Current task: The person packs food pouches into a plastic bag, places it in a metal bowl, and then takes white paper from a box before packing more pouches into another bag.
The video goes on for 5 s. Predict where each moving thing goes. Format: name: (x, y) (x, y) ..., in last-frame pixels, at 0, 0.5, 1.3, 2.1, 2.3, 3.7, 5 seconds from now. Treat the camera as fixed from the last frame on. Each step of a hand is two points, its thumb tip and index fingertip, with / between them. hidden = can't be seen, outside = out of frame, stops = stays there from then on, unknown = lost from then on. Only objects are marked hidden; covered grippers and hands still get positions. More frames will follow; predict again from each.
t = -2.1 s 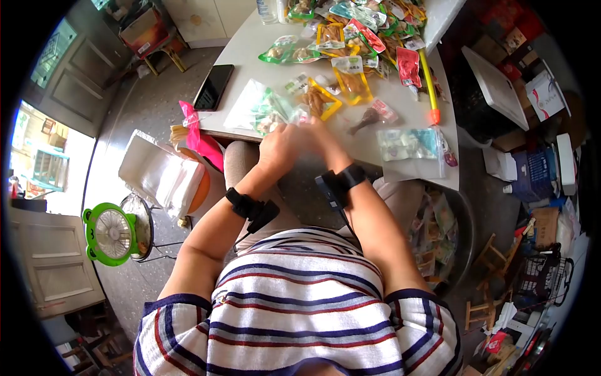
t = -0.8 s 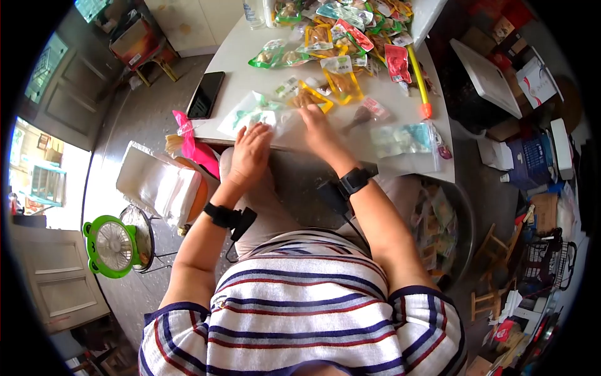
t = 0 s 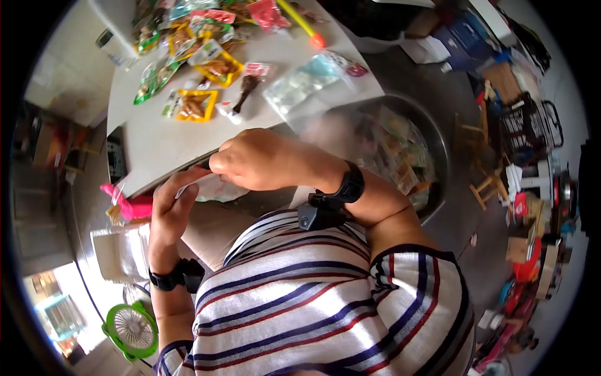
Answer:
clear plastic bag with green food pouches: (218, 186) (374, 130) (409, 150) hidden hidden hidden hidden
clear plastic bag: hidden hidden hidden hidden hidden (114, 245) (179, 152)
left hand: (192, 187)/(202, 174) (218, 190)/(222, 185) (218, 186)/(221, 183) (202, 185)/(204, 181) (154, 196)/(156, 192) (113, 258)/(115, 255) (199, 158)/(198, 157)
right hand: (227, 178)/(231, 169) (400, 128)/(396, 127) (413, 156)/(413, 155) (367, 137)/(367, 135) (366, 122)/(366, 118) (345, 105)/(344, 99) (196, 143)/(197, 151)

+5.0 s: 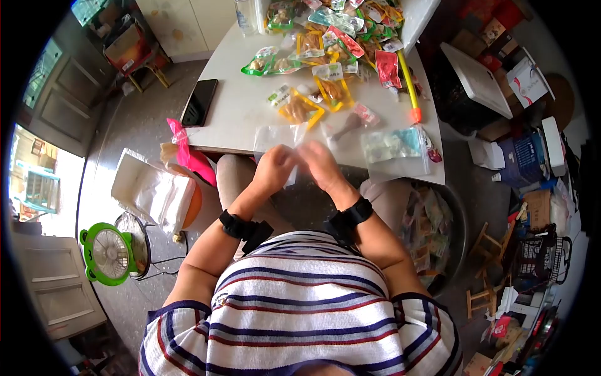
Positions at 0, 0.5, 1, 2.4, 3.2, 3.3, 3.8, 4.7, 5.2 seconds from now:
clear plastic bag: (279, 143) (268, 139) (230, 83) (291, 122) (268, 119) (267, 118) (258, 114) (257, 115) (255, 118)
dark drumstick pouch with red label: (349, 125) (349, 125) (358, 118) (330, 155) (279, 127) (272, 122) (261, 117) stops
yellow food pouch with white label: (332, 87) (332, 87) (332, 87) (332, 87) (332, 87) (332, 87) (333, 84) (355, 93) (371, 101)
clear pouch of dark meat with white ends: hidden hidden hidden hidden hidden hidden hidden (356, 90) (327, 150)
left hand: (293, 158)/(291, 157) (284, 157)/(281, 142) (237, 108)/(239, 92) (298, 145)/(295, 145) (290, 152)/(292, 147) (292, 151)/(291, 149) (288, 144)/(285, 141) (281, 148)/(279, 143) (279, 138)/(278, 140)
right hand: (302, 146)/(297, 153) (288, 143)/(286, 148) (329, 133)/(337, 124) (349, 151)/(347, 152) (308, 136)/(307, 138) (307, 132)/(305, 133) (329, 107)/(328, 103) (361, 104)/(363, 103) (359, 162)/(361, 160)

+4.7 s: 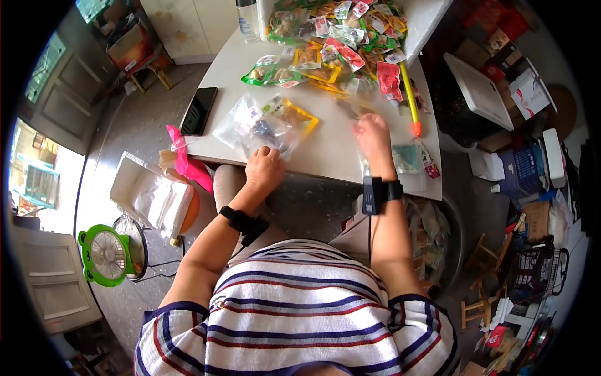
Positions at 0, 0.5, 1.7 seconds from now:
yellow food pouch with white label: (356, 109) (369, 117) (369, 117)
clear pouch of dark meat with white ends: (355, 105) (324, 167) (306, 159)
right hand: (360, 119)/(362, 119) (354, 180)/(357, 178) (336, 157)/(336, 154)

